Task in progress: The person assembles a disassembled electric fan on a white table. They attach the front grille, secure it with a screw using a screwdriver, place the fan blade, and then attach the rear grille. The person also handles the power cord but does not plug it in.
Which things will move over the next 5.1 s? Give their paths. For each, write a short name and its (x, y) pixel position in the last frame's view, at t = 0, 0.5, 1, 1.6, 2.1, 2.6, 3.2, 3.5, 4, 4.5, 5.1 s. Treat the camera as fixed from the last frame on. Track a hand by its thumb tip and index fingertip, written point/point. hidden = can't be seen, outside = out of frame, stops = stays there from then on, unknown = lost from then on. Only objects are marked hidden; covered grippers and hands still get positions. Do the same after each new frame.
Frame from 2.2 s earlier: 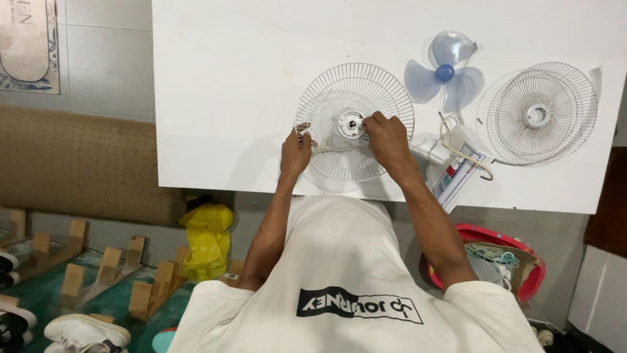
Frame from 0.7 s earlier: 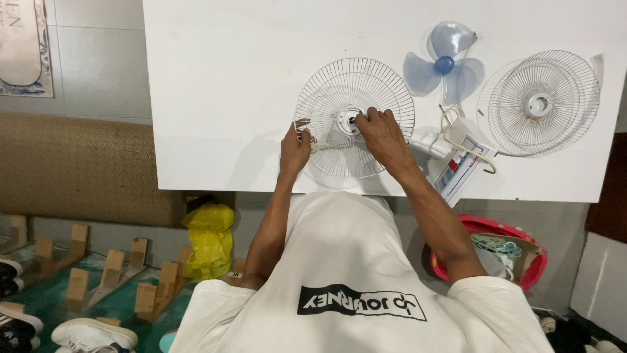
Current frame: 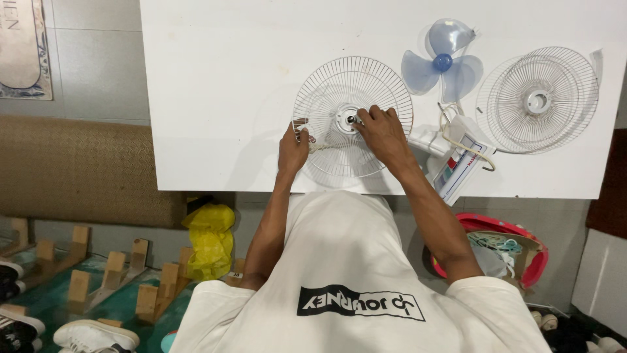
purple-handled screwdriver: hidden hidden hidden hidden hidden hidden (515, 170) (566, 158) (426, 117) (419, 119) (402, 115)
left hand: (305, 130)/(306, 122) (306, 130)/(308, 123) (307, 130)/(309, 123) (311, 130)/(310, 122) (300, 122)/(308, 124) (277, 123)/(300, 122) (276, 121)/(300, 120) (281, 120)/(306, 121) (283, 125)/(308, 124) (285, 127)/(310, 126) (306, 131)/(304, 116)
right hand: (354, 127)/(361, 120) (361, 127)/(361, 122) (361, 126)/(363, 123) (365, 136)/(375, 112) (551, 148)/(547, 143) (472, 155)/(479, 144) (530, 189)/(542, 188) (582, 176)/(598, 177) (447, 127)/(453, 112) (425, 115)/(432, 105) (404, 115)/(405, 105)

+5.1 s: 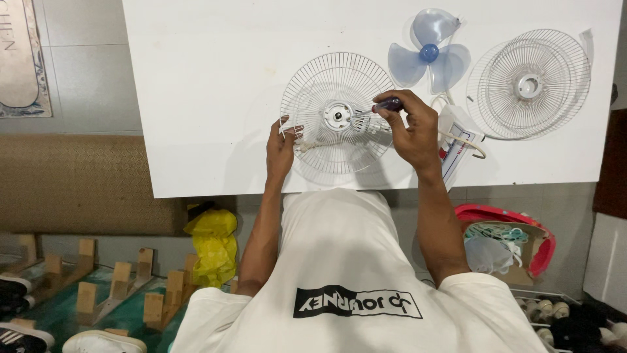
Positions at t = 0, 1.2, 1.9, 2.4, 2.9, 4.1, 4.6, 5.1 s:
purple-handled screwdriver: (377, 109) (363, 111) (362, 120) (362, 120) (365, 112) (366, 115) (369, 115) (363, 116)
left hand: (290, 131)/(288, 117) (293, 134)/(287, 115) (347, 133)/(342, 109) (357, 124)/(358, 124) (362, 128)/(360, 106) (364, 125)/(361, 110) (363, 139)/(368, 111) (357, 125)/(355, 113)
right hand: (379, 109)/(379, 98) (365, 119)/(356, 102) (344, 122)/(370, 120) (345, 120)/(367, 114) (352, 120)/(362, 106) (350, 117)/(374, 111) (362, 121)/(363, 107) (352, 126)/(361, 100)

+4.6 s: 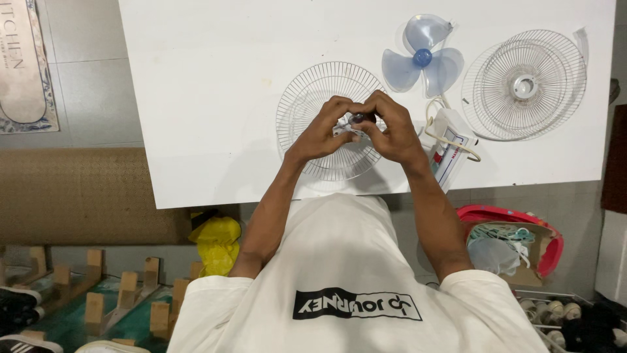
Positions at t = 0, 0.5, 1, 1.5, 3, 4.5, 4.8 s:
purple-handled screwdriver: (361, 118) (354, 119) (354, 124) (357, 120) (355, 128) hidden (347, 132)
left hand: (357, 142)/(361, 114) (351, 128)/(348, 116) (354, 138)/(348, 116) (345, 129)/(359, 115) (357, 137)/(351, 123) (339, 140)/(351, 127) (341, 137)/(354, 123)
right hand: (354, 124)/(354, 110) (344, 128)/(352, 103) (346, 129)/(350, 117) (351, 133)/(345, 112) (343, 132)/(361, 125) (347, 140)/(331, 125) (341, 139)/(350, 127)

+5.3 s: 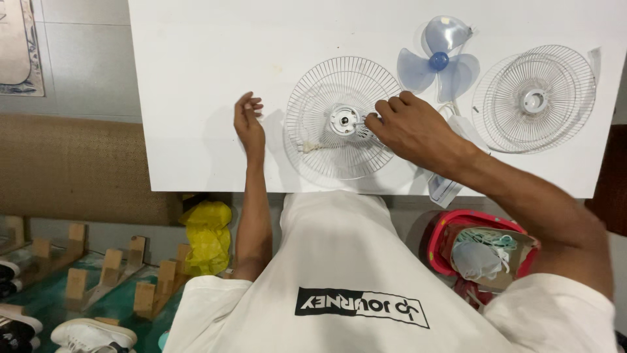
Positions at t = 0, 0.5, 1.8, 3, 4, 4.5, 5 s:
white fan body with wire grille: (355, 124) (336, 122) (353, 123) (440, 124) (489, 130) (477, 126) (450, 138)
purple-handled screwdriver: (366, 120) (349, 121) (403, 131) (454, 147) (501, 147) (483, 146) (453, 162)
left hand: (250, 104)/(255, 94) (343, 141)/(331, 101) (340, 146)/(328, 112) (365, 153)/(365, 99) (384, 161)/(393, 109) (384, 149)/(355, 88) (366, 127)/(363, 97)
right hand: (386, 128)/(380, 119) (370, 128)/(379, 126) (410, 140)/(407, 128) (512, 150)/(466, 147) (515, 156)/(497, 138) (512, 168)/(489, 145) (498, 192)/(468, 163)

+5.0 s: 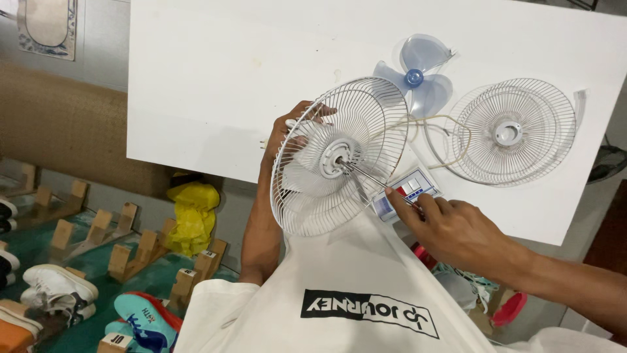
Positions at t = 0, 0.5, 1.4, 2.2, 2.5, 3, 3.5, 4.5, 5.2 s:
white fan body with wire grille: (347, 160) (333, 153) (334, 150) (335, 151) (333, 150) (332, 145) (325, 145) (315, 137) (308, 133)
purple-handled screwdriver: (386, 186) (363, 181) (359, 181) (364, 180) (366, 180) (441, 142) (485, 123) (444, 153) (436, 152)
left hand: (311, 138)/(318, 109) (297, 121)/(307, 115) (293, 110)/(308, 109) (294, 112)/(309, 112) (293, 113)/(308, 113) (287, 109)/(302, 114) (281, 107)/(292, 113) (271, 93)/(278, 100) (268, 95)/(275, 99)
right hand: (424, 223)/(397, 189) (411, 213)/(371, 180) (390, 200)/(377, 179) (387, 198)/(376, 179) (390, 198)/(378, 177) (456, 160)/(444, 141) (477, 143)/(483, 129) (437, 162)/(442, 154) (440, 152)/(451, 145)

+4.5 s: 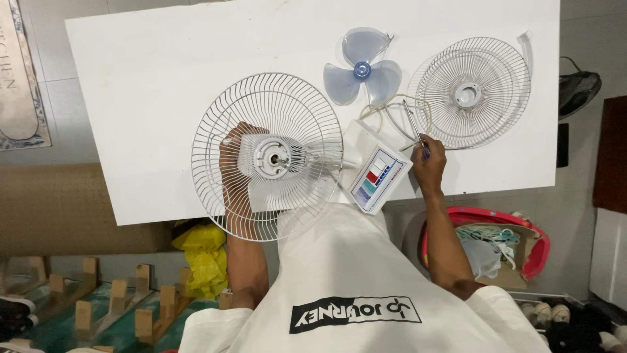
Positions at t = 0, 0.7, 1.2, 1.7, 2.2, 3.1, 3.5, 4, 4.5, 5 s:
white fan body with wire grille: (290, 160) (284, 156) (280, 153) (277, 154) (267, 148) (275, 150) (282, 153) (285, 155) (289, 153) (291, 143)
purple-handled screwdriver: (419, 137) (409, 140) (409, 140) (397, 149) (387, 157) hidden hidden hidden (399, 158) (399, 158)
left hand: (235, 132)/(243, 136) (235, 133)/(242, 135) (235, 135)/(241, 135) (240, 139)/(244, 137) (243, 144)/(245, 141) (264, 151)/(263, 146) (263, 153)/(260, 146) (262, 152)/(261, 144) (253, 157)/(251, 146) (219, 147)/(230, 135)
right hand: (419, 145)/(422, 136) (418, 136)/(426, 126) (411, 150)/(391, 143) (388, 165)/(385, 150) (384, 163)/(391, 159) (361, 174)/(378, 135) (367, 173)/(386, 131) (368, 166)/(386, 132) (389, 97)/(391, 82) (365, 100)/(368, 80)

